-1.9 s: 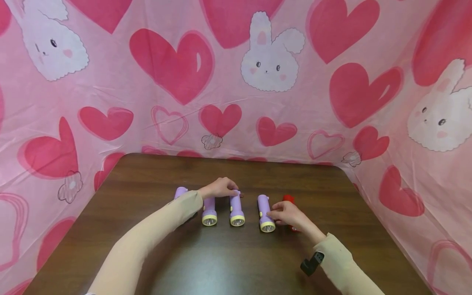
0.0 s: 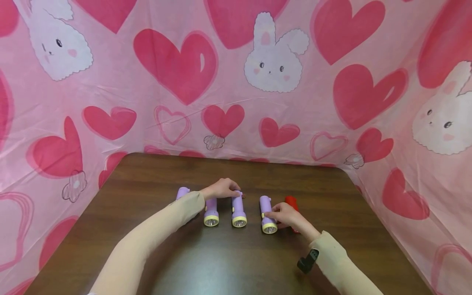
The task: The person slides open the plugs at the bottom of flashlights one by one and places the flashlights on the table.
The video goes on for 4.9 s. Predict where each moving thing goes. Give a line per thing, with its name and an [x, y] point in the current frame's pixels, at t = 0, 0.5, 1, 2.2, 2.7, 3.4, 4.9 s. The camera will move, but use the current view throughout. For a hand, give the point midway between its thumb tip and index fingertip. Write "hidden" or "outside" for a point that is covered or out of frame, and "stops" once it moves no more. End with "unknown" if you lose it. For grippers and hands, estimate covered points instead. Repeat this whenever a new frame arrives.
purple flashlight with yellow rim: [267, 215] [267, 215] [267, 214] [266, 208] [266, 207] [265, 204] [262, 201]
left hand: [240, 195] [240, 195] [240, 195] [240, 185] [244, 182] [251, 181] [255, 183]
right hand: [268, 217] [268, 218] [268, 216] [267, 210] [267, 208] [266, 206] [263, 202]

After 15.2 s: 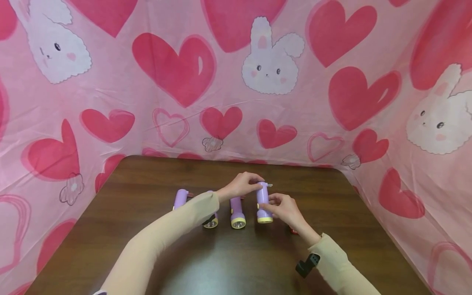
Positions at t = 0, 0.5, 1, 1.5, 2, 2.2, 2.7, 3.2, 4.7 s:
purple flashlight with yellow rim: [263, 203] [264, 204] [263, 206] [263, 207] [263, 209] [263, 209] stops
left hand: [264, 186] [264, 187] [263, 190] [264, 191] [264, 194] [264, 195] [263, 195] [264, 198] [264, 199]

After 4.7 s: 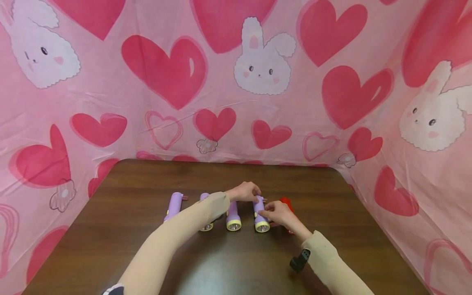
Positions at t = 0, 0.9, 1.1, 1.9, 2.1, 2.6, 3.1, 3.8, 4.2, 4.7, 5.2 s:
right hand: [262, 214] [275, 206] [280, 205] [295, 207] [295, 208] [294, 212] [293, 214] [292, 216] [292, 216] [291, 214] [291, 211]

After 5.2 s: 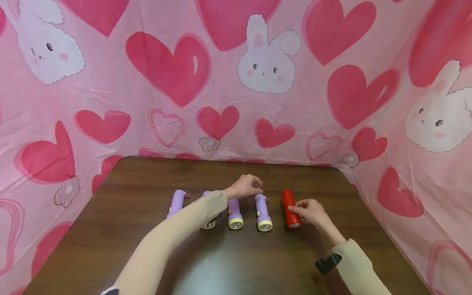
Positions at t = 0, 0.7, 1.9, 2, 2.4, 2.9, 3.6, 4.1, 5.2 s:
red flashlight: [291, 209] [288, 205] [284, 198] [284, 198] [283, 196] [282, 195] stops
left hand: [263, 190] [268, 188] [275, 187] [276, 186] [277, 182] [278, 181] stops
right hand: [294, 210] [291, 207] [287, 200] [287, 199] [286, 197] [284, 196] stops

